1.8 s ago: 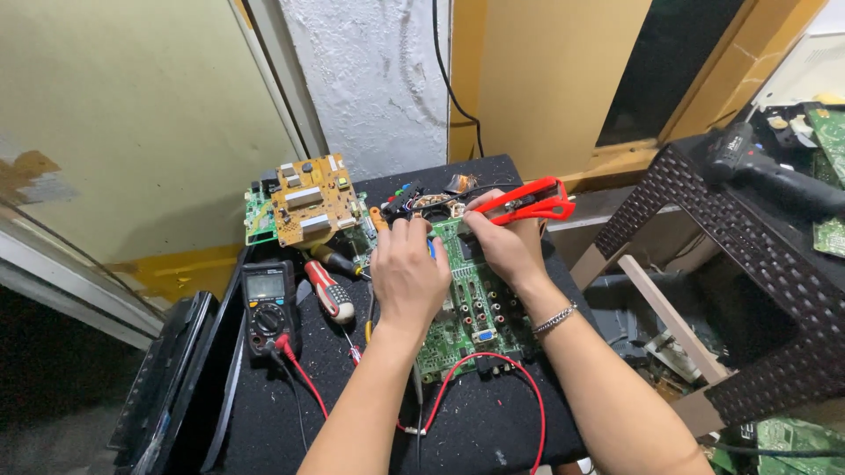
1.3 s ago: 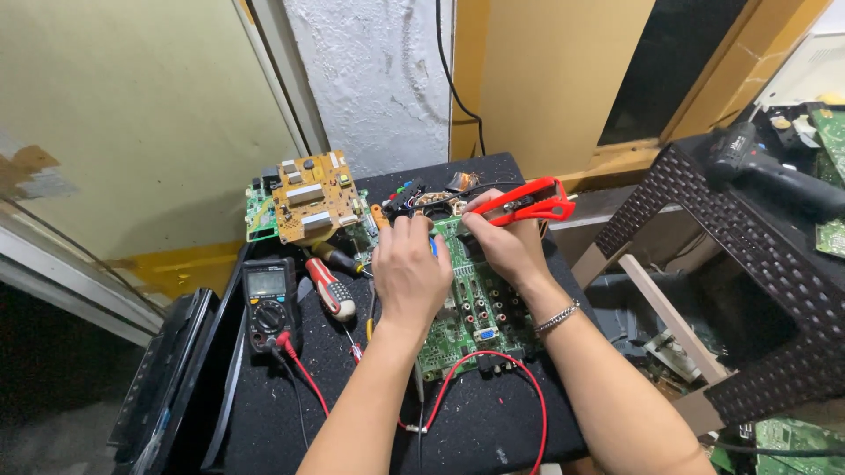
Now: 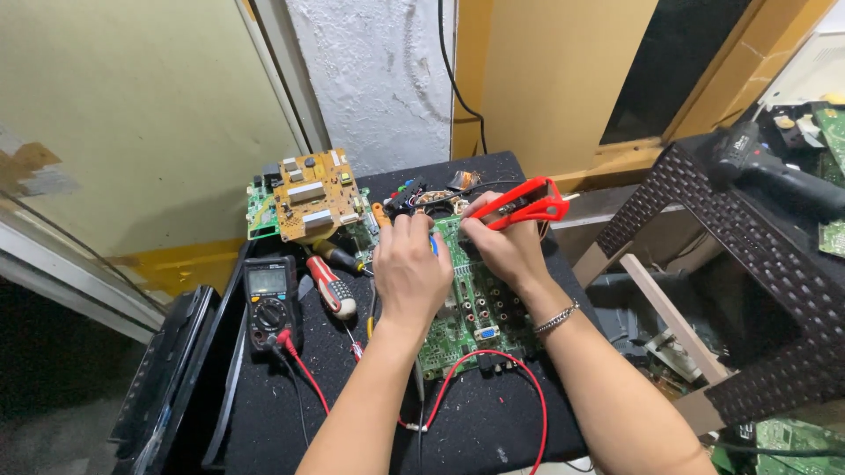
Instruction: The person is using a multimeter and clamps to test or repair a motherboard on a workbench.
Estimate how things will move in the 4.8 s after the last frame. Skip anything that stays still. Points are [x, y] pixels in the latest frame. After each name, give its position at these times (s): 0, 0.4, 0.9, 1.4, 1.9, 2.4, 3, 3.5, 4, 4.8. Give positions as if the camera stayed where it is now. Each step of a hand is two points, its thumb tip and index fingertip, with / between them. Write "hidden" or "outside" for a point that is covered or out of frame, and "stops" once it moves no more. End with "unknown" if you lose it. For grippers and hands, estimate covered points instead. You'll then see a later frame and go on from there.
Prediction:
red utility knife: [518, 205] [517, 206] [521, 205] [534, 205] [537, 195] [531, 203] stops
right hand: [463, 225]/[458, 220] [466, 225]/[460, 219] [466, 221]/[460, 217] [482, 200]/[483, 192] [478, 211]/[476, 207] [476, 205]/[474, 197] [472, 205]/[469, 199] stops

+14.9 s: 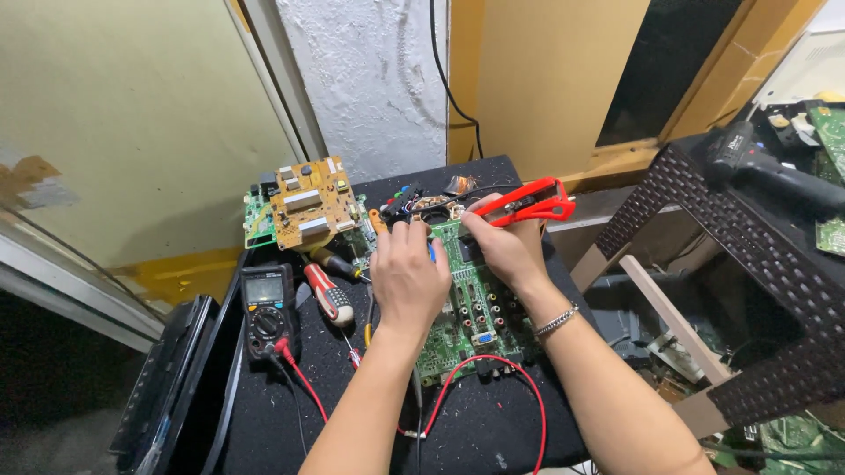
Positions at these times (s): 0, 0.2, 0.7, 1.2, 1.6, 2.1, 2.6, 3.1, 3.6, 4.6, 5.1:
red utility knife: [522, 203] [526, 201] [523, 211] [527, 216] [505, 225] [513, 221] [516, 218] [523, 211] [524, 195] [520, 208] [519, 209]
small blue and yellow spool: [430, 252] [431, 251] [429, 250] [410, 245] [408, 244] [404, 242] [407, 242] [414, 244] stops
left hand: [437, 245]/[427, 238] [437, 244]/[427, 238] [431, 241]/[426, 235] [410, 228]/[416, 224] [413, 228]/[417, 223] [413, 227]/[415, 221] [418, 235]/[406, 219] [423, 238]/[410, 218] stops
right hand: [462, 218]/[462, 214] [467, 213]/[468, 210] [463, 216]/[463, 210] [471, 202]/[472, 196] [454, 204]/[458, 193] [470, 193]/[464, 181] [458, 215]/[457, 208] [464, 210]/[464, 207] [467, 215]/[467, 214] [462, 212]/[460, 209] [461, 212]/[460, 209]

